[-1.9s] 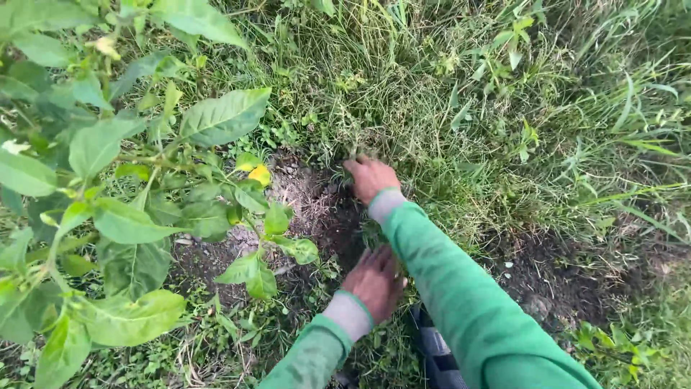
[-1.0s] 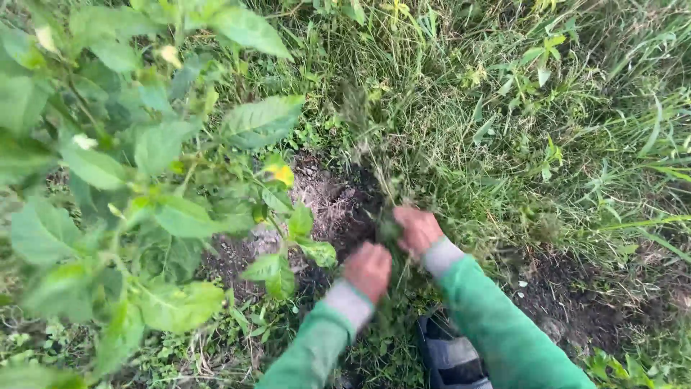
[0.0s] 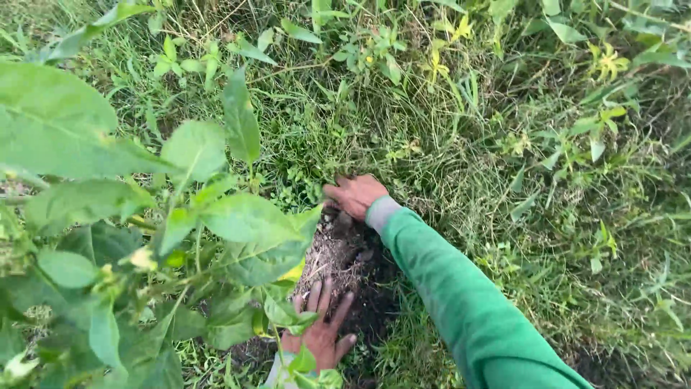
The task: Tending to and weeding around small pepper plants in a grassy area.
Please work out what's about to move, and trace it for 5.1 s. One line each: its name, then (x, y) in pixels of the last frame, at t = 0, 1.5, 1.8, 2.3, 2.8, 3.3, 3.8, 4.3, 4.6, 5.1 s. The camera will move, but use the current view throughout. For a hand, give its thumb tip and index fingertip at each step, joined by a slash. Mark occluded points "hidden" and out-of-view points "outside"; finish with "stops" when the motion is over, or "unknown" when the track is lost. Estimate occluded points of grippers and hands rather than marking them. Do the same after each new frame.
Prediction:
clump of grass and weeds: (343, 173) (390, 147) (363, 144) (350, 145) (354, 154) (344, 161) (375, 136) hidden hidden hidden
left hand: (354, 339)/(348, 294) (350, 335)/(341, 293) (353, 330)/(344, 287) (347, 339)/(336, 295) (349, 337)/(340, 295) (348, 338)/(338, 294) (348, 331)/(338, 290) (314, 333)/(306, 307) (212, 309)/(200, 299) (276, 226)/(272, 218)
right hand: (328, 202)/(327, 190) (372, 158)/(380, 150) (320, 183)/(330, 155) (346, 160)/(349, 146) (353, 174)/(348, 159) (344, 177)/(343, 169) (366, 155)/(361, 145) (394, 102)/(412, 70) (297, 260)/(279, 234) (301, 228)/(298, 217)

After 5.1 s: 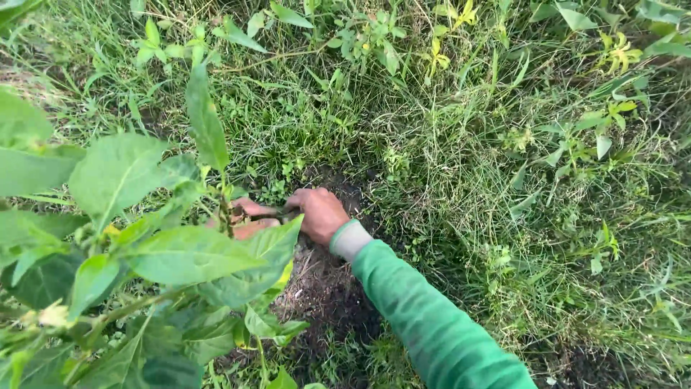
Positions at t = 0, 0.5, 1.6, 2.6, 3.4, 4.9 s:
small leafy weed clump: (281, 201) (259, 200) (260, 185) (275, 117) hidden hidden
left hand: (267, 215)/(263, 207) (257, 218)/(249, 208) (230, 216)/(210, 201) (169, 201)/(155, 180) (203, 231)/(196, 219) (244, 207)/(238, 179)
right hand: (289, 217)/(286, 205) (270, 213)/(271, 203) (252, 205)/(260, 185) (260, 146)/(278, 122) (256, 159)/(272, 134) (370, 178)/(391, 156)

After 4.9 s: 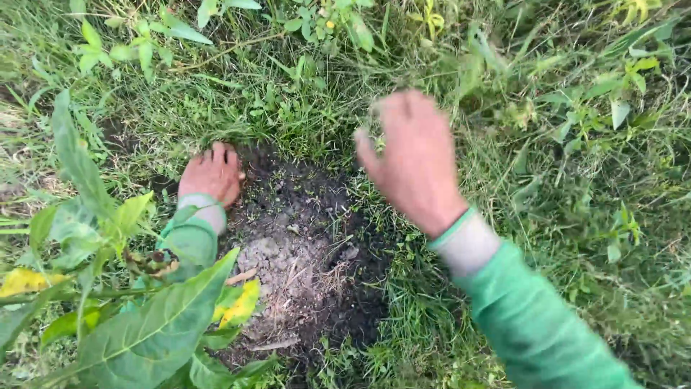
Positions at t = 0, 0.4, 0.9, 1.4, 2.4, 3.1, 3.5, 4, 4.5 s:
left hand: (239, 176)/(232, 147) (241, 163)/(226, 164) (250, 157)/(240, 159) (122, 84)/(134, 73) (224, 221)/(226, 212) (264, 221)/(255, 189) (282, 218)/(273, 213) (253, 185)/(229, 165) (252, 194)/(222, 172)
right hand: (359, 135)/(380, 110) (377, 193)/(384, 178) (365, 244)/(374, 231) (333, 249)/(340, 235) (322, 167)/(317, 153) (285, 200)/(278, 193) (282, 187)/(284, 183) (292, 183)/(297, 177) (315, 189)/(310, 179)

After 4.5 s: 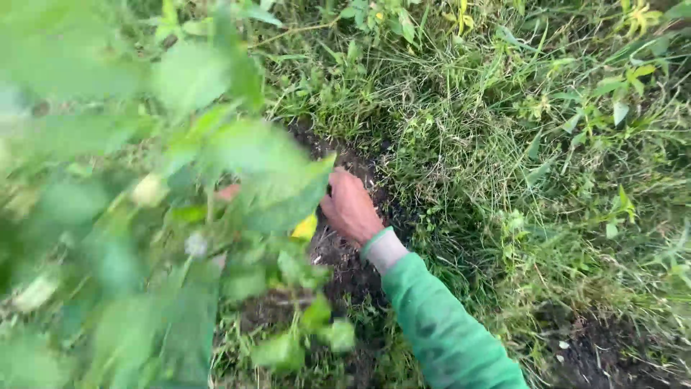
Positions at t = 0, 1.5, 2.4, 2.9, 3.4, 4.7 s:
left hand: (256, 196)/(228, 173) (228, 195)/(223, 195) (202, 172)/(203, 169) (176, 170)/(125, 141) (161, 145)/(177, 153) (168, 168)/(172, 170)
right hand: (320, 193)/(315, 183) (231, 234)/(226, 178) (192, 230)/(207, 166) (215, 209)/(212, 162) (187, 215)/(205, 155) (183, 215)/(201, 160)

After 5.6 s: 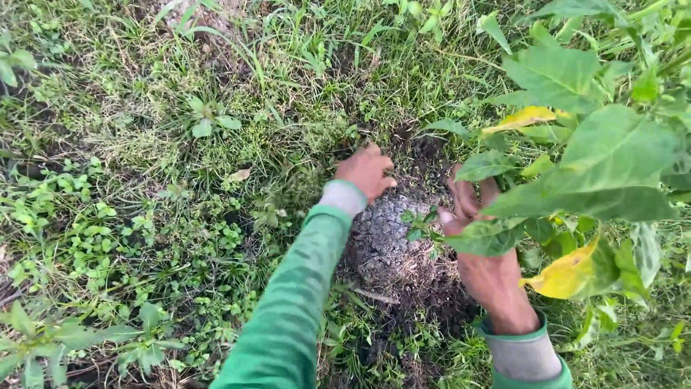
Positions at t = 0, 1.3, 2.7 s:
left hand: (388, 179)/(387, 169) (364, 160)/(365, 162) (334, 132)/(336, 134)
right hand: (443, 222)/(456, 184) (457, 220)/(486, 168) (455, 225)/(483, 177)

